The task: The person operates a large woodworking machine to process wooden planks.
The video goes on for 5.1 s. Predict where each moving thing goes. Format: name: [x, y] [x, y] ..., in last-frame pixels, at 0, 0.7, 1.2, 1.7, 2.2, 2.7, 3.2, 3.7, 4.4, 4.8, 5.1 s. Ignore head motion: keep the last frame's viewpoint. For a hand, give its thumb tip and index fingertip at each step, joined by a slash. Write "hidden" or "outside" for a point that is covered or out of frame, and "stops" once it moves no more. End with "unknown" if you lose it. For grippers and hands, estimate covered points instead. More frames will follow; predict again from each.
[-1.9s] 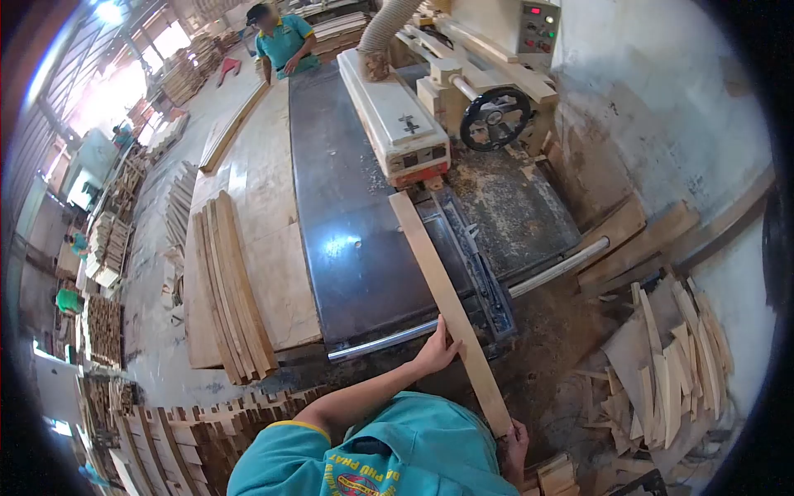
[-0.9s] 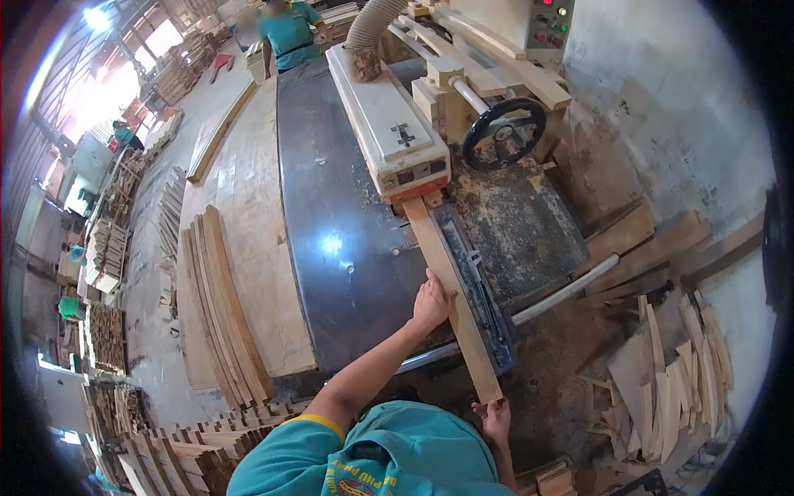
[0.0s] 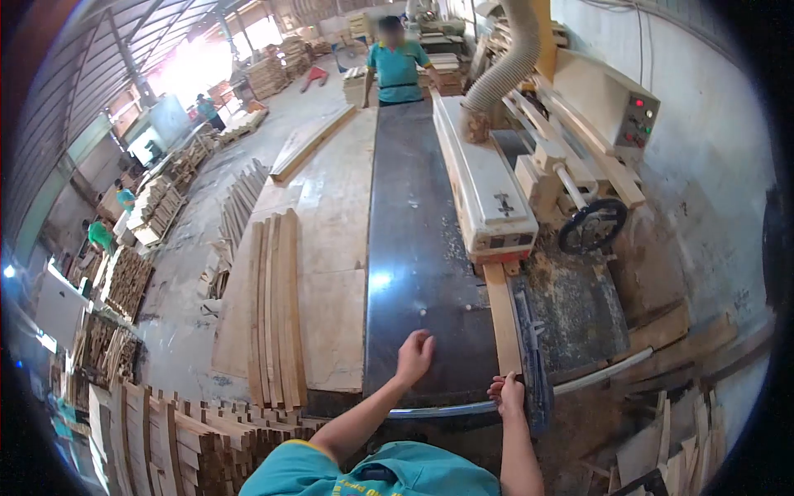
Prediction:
wooden plank: [499, 295] [382, 122] stops
wooden plank: [292, 308] [292, 312] [334, 330] [393, 370] [482, 400] [514, 401] [516, 396] [519, 413] [517, 392] [514, 359] [511, 340]
left hand: [432, 338]/[426, 331] [294, 400]/[309, 401] [362, 420]/[373, 418] [405, 408]/[393, 396] [487, 436]/[472, 408] [517, 431]/[505, 402] [515, 424]/[505, 399] [526, 433]/[513, 428] [518, 406]/[505, 381] [513, 361]/[498, 337] [510, 333]/[495, 310]
right hand: [514, 369]/[494, 378] [470, 394]/[460, 398] [414, 426]/[411, 423] [479, 452]/[477, 447] outside outside outside outside outside [518, 466]/[510, 463] [517, 442]/[501, 454]

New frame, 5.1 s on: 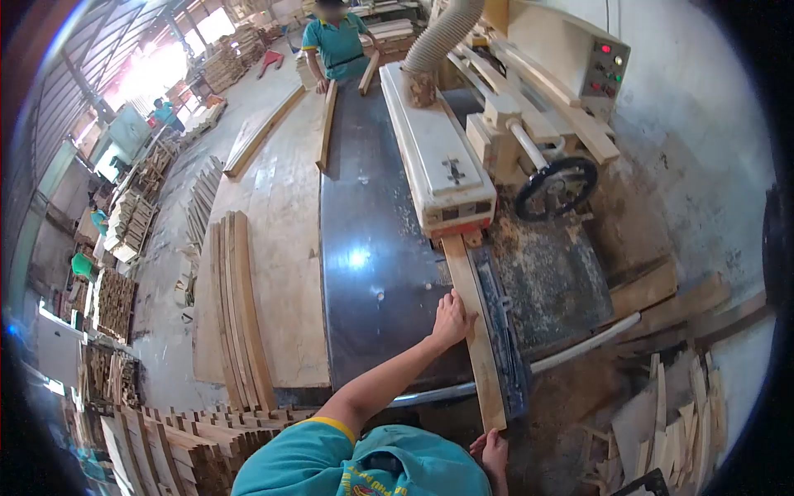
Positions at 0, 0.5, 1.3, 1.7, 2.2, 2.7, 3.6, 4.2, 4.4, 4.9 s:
wooden plank: [474, 322] [457, 293] [442, 279] stops
wooden plank: [249, 311] [249, 311] [249, 313] [270, 327] [319, 357] [410, 403] [490, 393] [491, 403] [489, 394] [491, 378]
left hand: [474, 313]/[455, 289] [451, 285]/[436, 270] [251, 405]/[270, 404] [290, 409]/[298, 406] [371, 436]/[378, 431] [423, 417]/[404, 397] [488, 402]/[480, 383] [473, 404]/[466, 391] [487, 408]/[478, 385] [492, 381]/[471, 356]
right hand: [494, 427]/[479, 440] [487, 379]/[467, 393] [459, 354]/[447, 364] [444, 400]/[433, 407] [397, 437]/[398, 427] [498, 485]/[501, 477] outside/[512, 489] outside/[507, 494] [511, 495]/[500, 490] [503, 479]/[499, 472]

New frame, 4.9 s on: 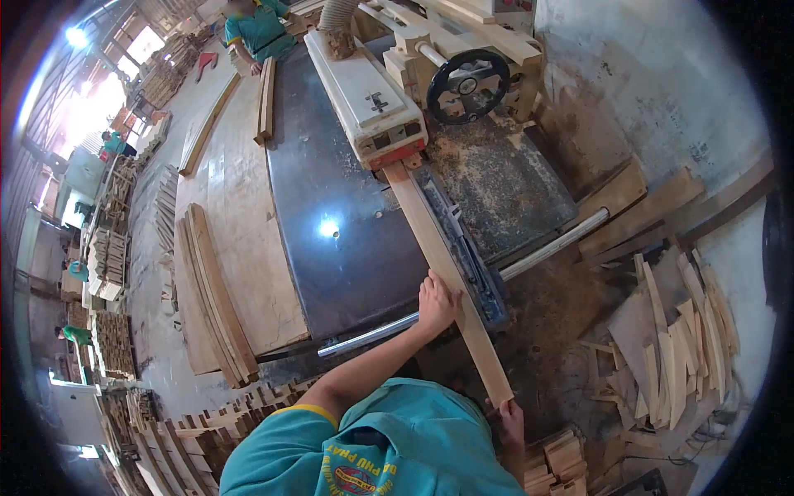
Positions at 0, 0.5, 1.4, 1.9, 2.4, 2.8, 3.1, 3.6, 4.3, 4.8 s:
wooden plank: [449, 280] [433, 245] [403, 203] [261, 101] stops
wooden plank: [221, 294] [221, 294] [221, 294] [220, 290] [255, 292] [294, 301] [347, 316] [431, 304] [451, 287] [439, 262]
left hand: [458, 291]/[430, 269] [432, 236]/[405, 217] [280, 322]/[284, 322] [240, 372]/[253, 368] [289, 364]/[294, 359] [357, 377]/[363, 371] [355, 339]/[334, 328] [435, 335]/[412, 307] [460, 306]/[436, 283] [436, 256]/[414, 236]
right hand: [503, 399]/[497, 393] [483, 348]/[474, 352] [443, 265]/[429, 281] [431, 313]/[421, 325] [397, 343]/[395, 348] [369, 364]/[368, 351] [460, 371]/[457, 362] [505, 415]/[504, 408] [514, 406]/[515, 395] [492, 364]/[497, 354]

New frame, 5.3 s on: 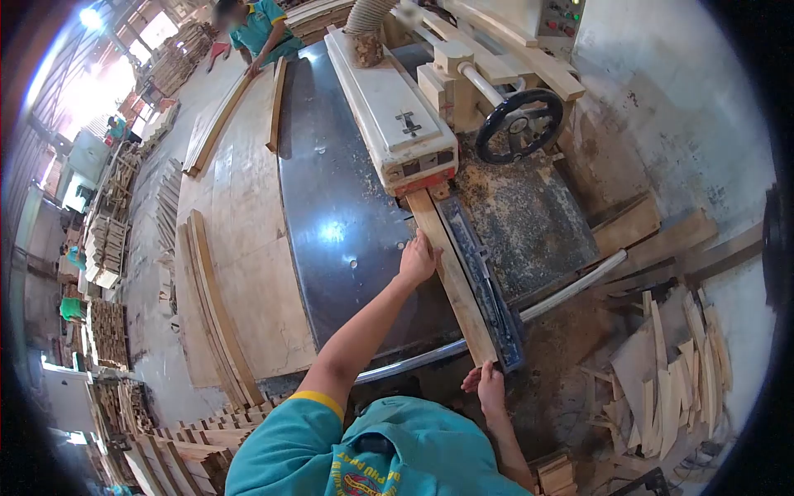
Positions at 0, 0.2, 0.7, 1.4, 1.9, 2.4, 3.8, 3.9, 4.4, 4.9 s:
wooden plank: [449, 268] [440, 261] [418, 239] [273, 70] [273, 70] [273, 70] hidden hidden hidden hidden
wooden plank with a knot: [220, 309] [220, 309] [220, 309] [231, 308] [301, 325] [385, 353] [463, 303] [460, 298] [452, 272] [442, 243]
left hand: [439, 250]/[420, 229] [428, 238]/[414, 226] [290, 342]/[298, 344] [264, 396]/[269, 395] [362, 409]/[373, 406] [392, 376]/[362, 358] [467, 304]/[442, 282] [462, 293]/[437, 271] [440, 244]/[419, 228] [311, 318]/[312, 317]
right hand: [488, 360]/[471, 375] [482, 339]/[465, 355] [461, 290]/[444, 305] [428, 350]/[416, 361] [382, 402]/[379, 393] [502, 425]/[500, 420] [505, 418]/[510, 405] [503, 410]/[505, 399] [489, 366]/[472, 381] [471, 315]/[454, 331]

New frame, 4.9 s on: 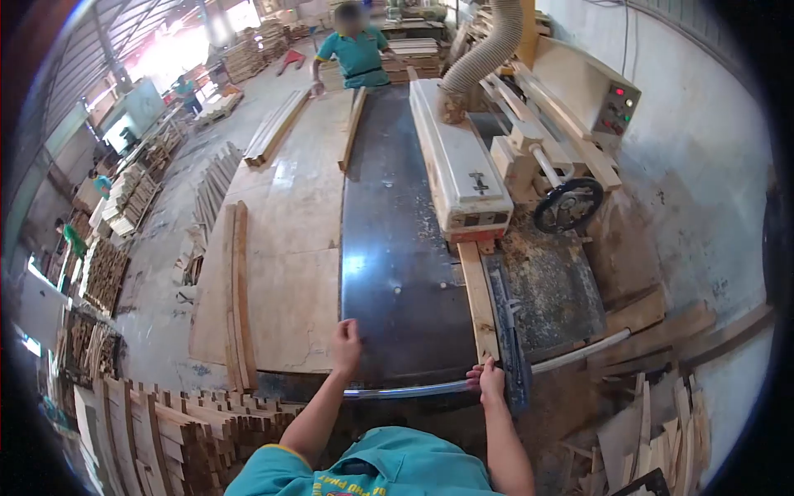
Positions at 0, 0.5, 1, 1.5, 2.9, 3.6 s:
wooden plank with a knot: [476, 293] [374, 121] stops
wooden plank: [242, 295] [242, 297] [276, 308] [337, 341] [488, 367] [481, 324]
left hand: [352, 324]/[352, 324] [235, 382]/[251, 384] [293, 388]/[307, 385] [374, 408]/[377, 403] [499, 387]/[482, 360] [487, 313]/[468, 290]
right hand: [493, 355]/[474, 367] [477, 360]/[461, 372] [442, 392]/[431, 402] [419, 416]/[418, 408] [503, 480]/[508, 470] [498, 417]/[483, 428]

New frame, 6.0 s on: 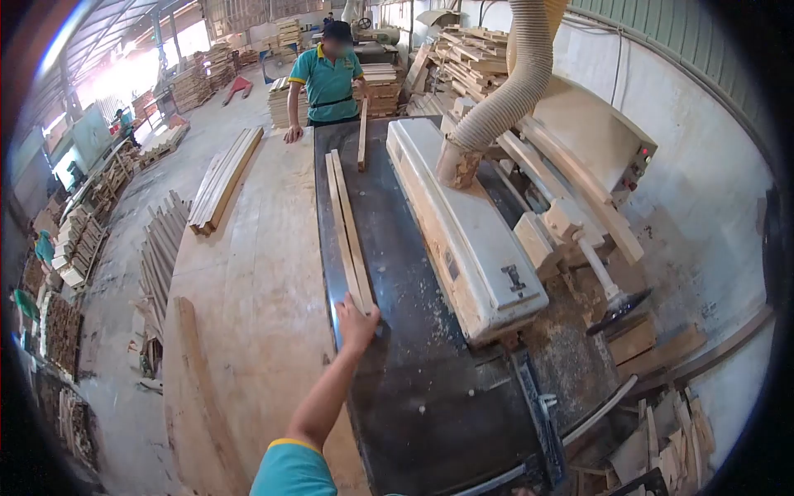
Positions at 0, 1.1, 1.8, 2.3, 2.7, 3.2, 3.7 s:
wooden plank with a knot: hidden [473, 482] outside [566, 494] [564, 474] [551, 441] [532, 413]

